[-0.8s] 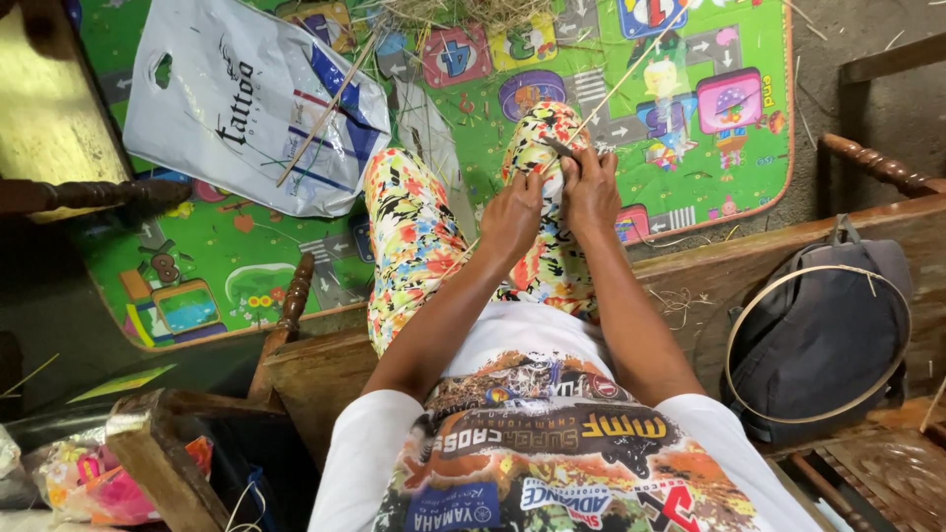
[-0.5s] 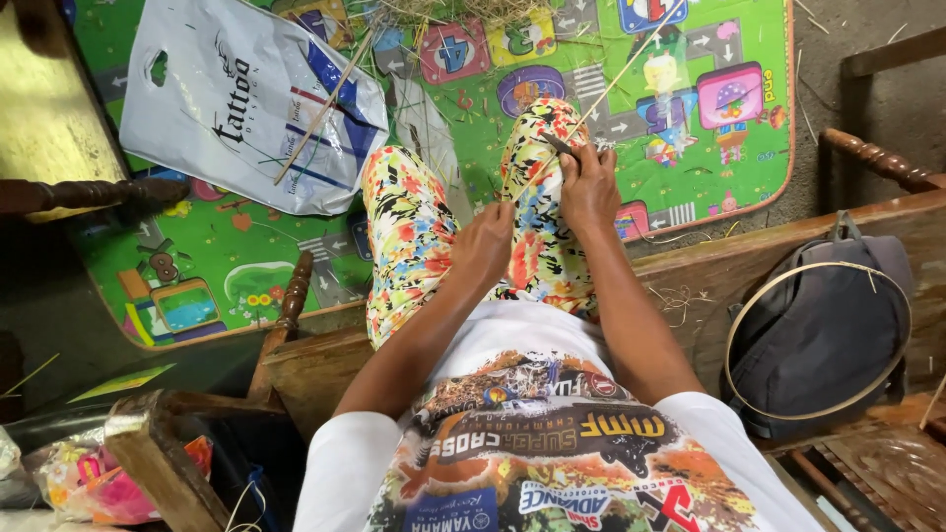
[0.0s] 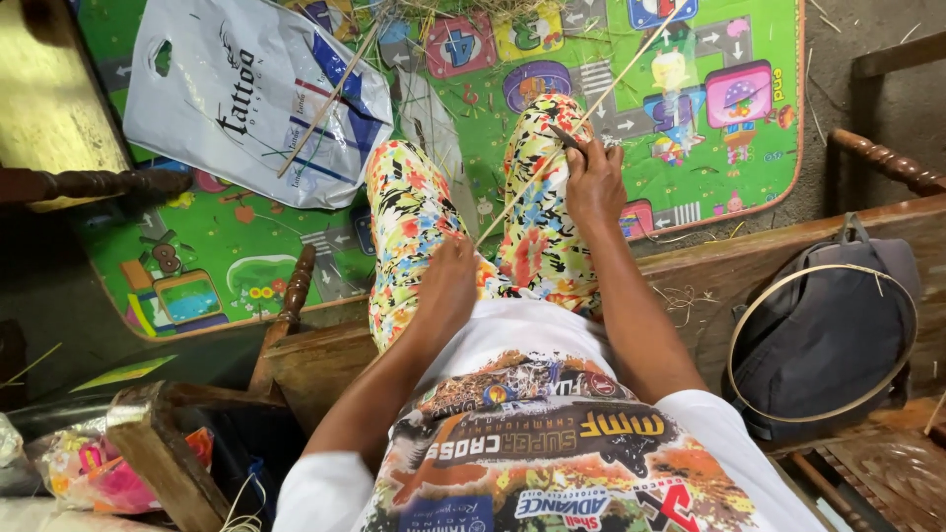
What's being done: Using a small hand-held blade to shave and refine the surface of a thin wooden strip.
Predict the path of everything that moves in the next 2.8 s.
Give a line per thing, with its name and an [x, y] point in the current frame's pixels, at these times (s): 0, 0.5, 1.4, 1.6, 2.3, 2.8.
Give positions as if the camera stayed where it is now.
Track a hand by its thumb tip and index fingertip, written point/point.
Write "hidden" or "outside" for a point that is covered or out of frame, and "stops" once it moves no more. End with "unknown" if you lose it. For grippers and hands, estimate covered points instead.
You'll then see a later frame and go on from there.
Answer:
thin wooden strip: [556, 154] [563, 143] [482, 239] [456, 266] [495, 211] [474, 234]
left hand: [472, 261]/[468, 249] [571, 154]/[557, 161] [456, 277]/[465, 261] [436, 293]/[443, 277] [572, 161]/[562, 159] [540, 191]/[538, 188]

